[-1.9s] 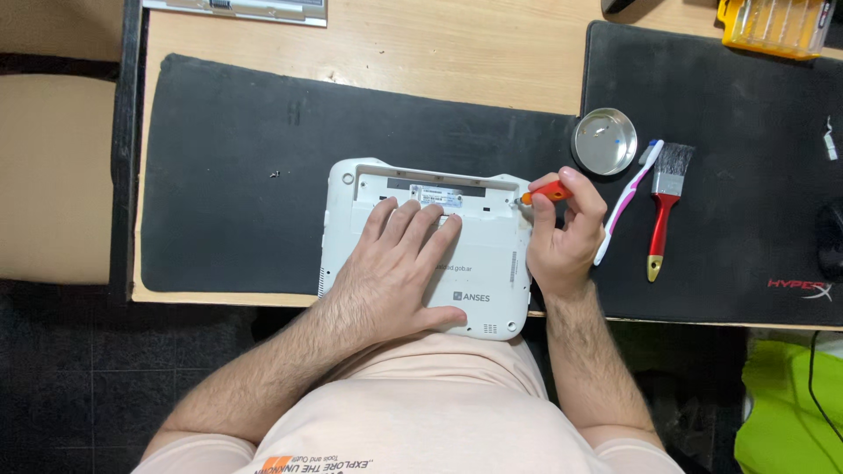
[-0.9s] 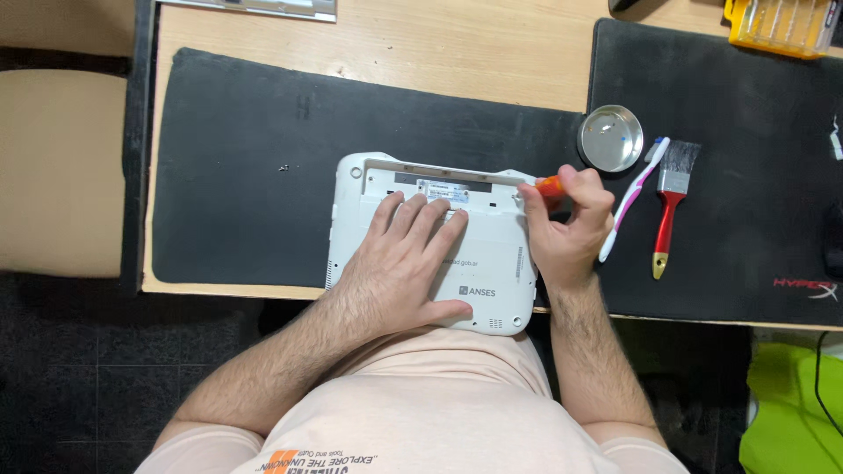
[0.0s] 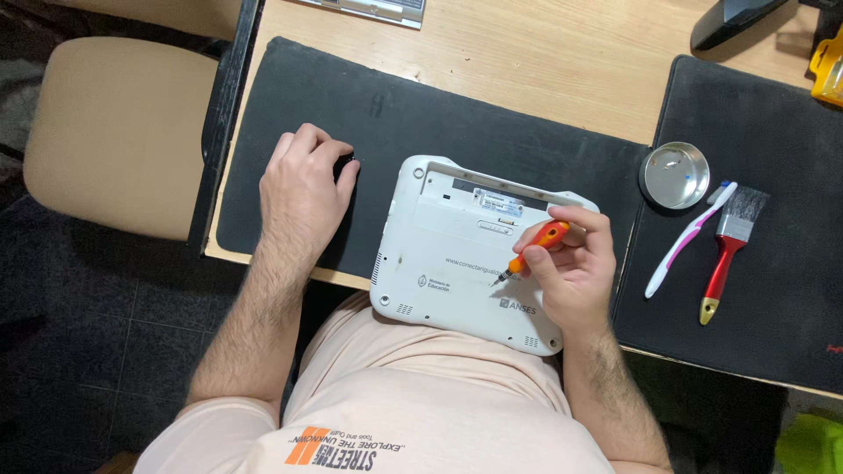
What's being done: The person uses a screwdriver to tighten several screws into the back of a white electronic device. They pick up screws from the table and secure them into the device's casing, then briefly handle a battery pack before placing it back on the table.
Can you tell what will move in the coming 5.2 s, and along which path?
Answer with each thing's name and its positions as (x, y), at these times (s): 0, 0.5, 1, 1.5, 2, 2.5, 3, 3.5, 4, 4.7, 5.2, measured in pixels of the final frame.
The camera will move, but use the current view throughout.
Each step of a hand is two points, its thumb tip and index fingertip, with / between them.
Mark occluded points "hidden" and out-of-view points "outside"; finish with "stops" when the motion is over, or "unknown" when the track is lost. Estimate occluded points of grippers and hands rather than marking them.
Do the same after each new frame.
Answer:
orange screwdriver: (533, 249) (531, 248) (557, 244) (550, 252) (552, 253) (556, 250) (489, 182) (466, 177) (463, 177) (448, 175) (446, 174)
tiny screw: (387, 186) (429, 218) (475, 253) (481, 253) (483, 255) (481, 254) (446, 198) (434, 196) (435, 195) hidden hidden
left hand: (349, 166)/(346, 153) (385, 161)/(385, 164) (468, 256)/(464, 238) (474, 260)/(462, 241) (474, 260)/(465, 243) (472, 260)/(465, 231) (436, 223)/(422, 176) (442, 234)/(430, 199) (442, 234)/(430, 209) (450, 242)/(434, 207) (450, 241)/(433, 206)
right hand: (530, 246)/(554, 210) (526, 247)/(549, 210) (568, 248)/(587, 216) (552, 260)/(579, 236) (552, 262)/(580, 238) (560, 259)/(586, 232) (474, 187)/(502, 151) (458, 184)/(468, 154) (453, 185)/(461, 156) (441, 181)/(433, 161) (445, 181)/(432, 150)

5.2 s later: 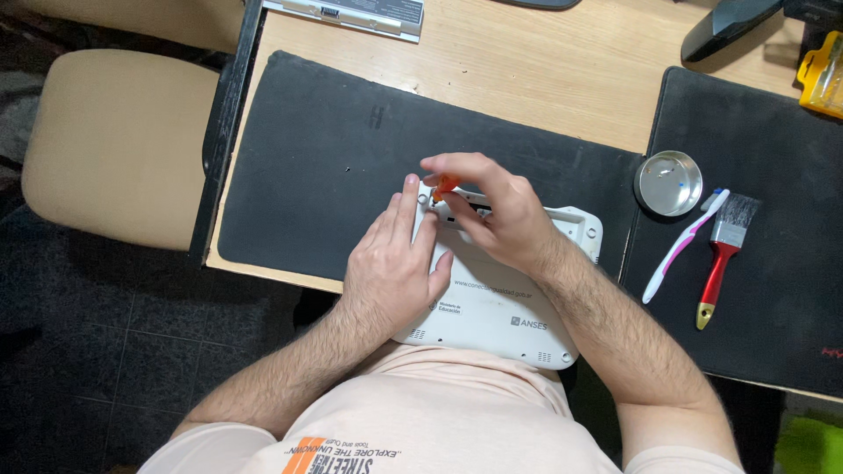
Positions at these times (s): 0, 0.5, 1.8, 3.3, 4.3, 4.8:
right hand: (444, 192)/(431, 163) (433, 199)/(419, 173) (437, 193)/(440, 172) (441, 195)/(448, 173) (420, 191)/(458, 178) (423, 184)/(459, 175)

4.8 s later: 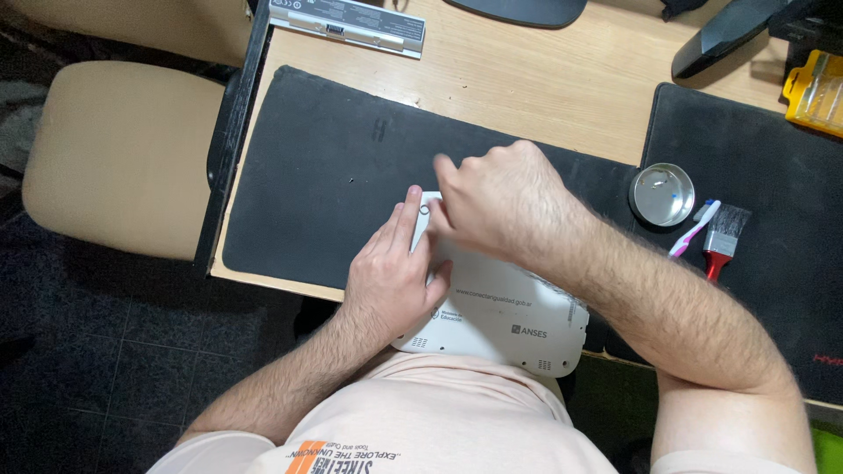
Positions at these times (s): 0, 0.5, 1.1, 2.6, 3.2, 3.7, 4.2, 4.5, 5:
orange screwdriver: hidden hidden hidden hidden hidden hidden (519, 270) (537, 270) (542, 332)
left hand: (448, 263)/(432, 226) (446, 261)/(432, 229) (448, 264)/(433, 225) (446, 262)/(432, 229) (445, 261)/(433, 228) (446, 259)/(436, 226) (353, 184)/(343, 176) (352, 176)/(346, 180) (476, 285)/(478, 268)
right hand: (428, 193)/(462, 185) (438, 195)/(468, 185) (427, 194)/(453, 177) (434, 202)/(458, 192) (443, 201)/(449, 186) (447, 204)/(453, 194) (491, 273)/(498, 269) (513, 262)/(509, 274) (496, 291)/(490, 293)

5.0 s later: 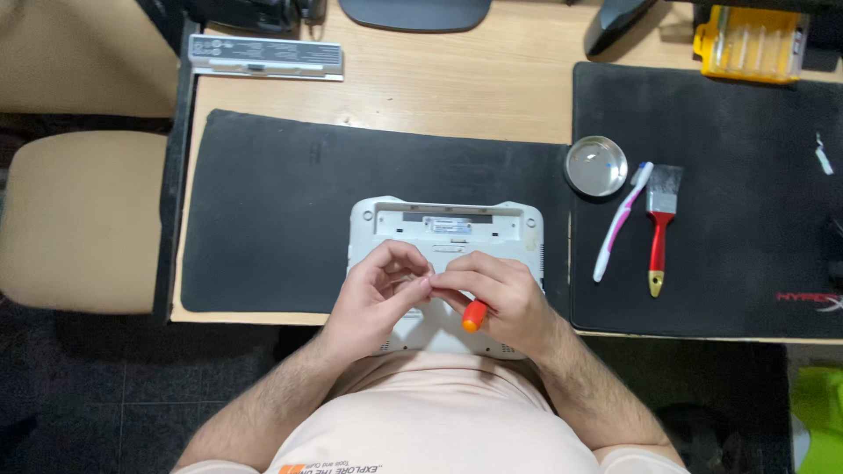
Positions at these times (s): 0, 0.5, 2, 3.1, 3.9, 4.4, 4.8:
orange screwdriver: (474, 313) (520, 287) (540, 218) stops
white battery pack: (266, 58) (266, 58) (266, 58) (297, 101) (477, 240) (509, 248) (478, 286)
left hand: (426, 282)/(426, 266) (452, 296)/(449, 281) (361, 200)/(351, 197) (222, 92)/(214, 93) (458, 350)/(469, 346) (460, 334)/(464, 292) (434, 295)/(428, 255)
right hand: (438, 283)/(431, 287) (499, 264)/(492, 272) (412, 218)/(405, 172) (371, 129)/(384, 103) (504, 209)/(498, 169) (537, 219)/(541, 177) (488, 253)/(485, 228)

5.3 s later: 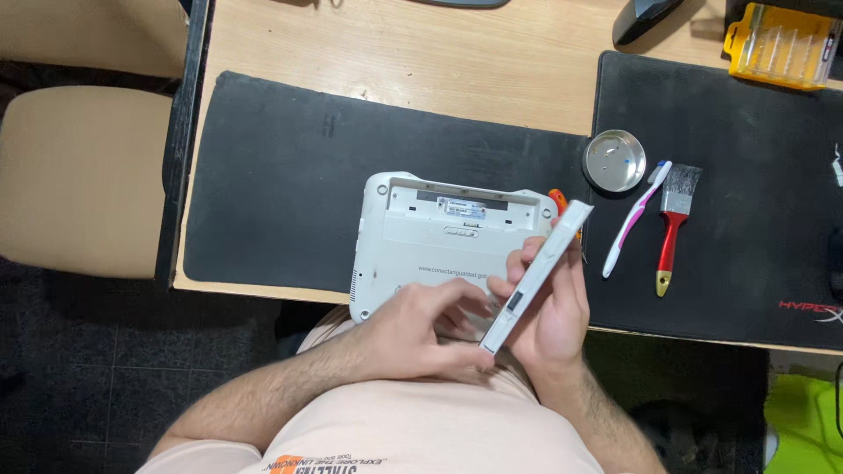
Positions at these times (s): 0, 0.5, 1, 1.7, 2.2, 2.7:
white battery pack: (536, 278) (467, 308) (470, 261) (464, 214) (466, 205) (467, 205)
left hand: (492, 365)/(485, 307) (430, 290)/(443, 284) (399, 252)/(385, 232) (393, 215)/(385, 196) (394, 208)/(386, 197) (394, 210)/(384, 205)
right hand: (558, 248)/(555, 227) (465, 301)/(462, 281) (501, 292)/(532, 241) (536, 241)/(549, 226) (533, 231)/(544, 219) (532, 231)/(541, 217)

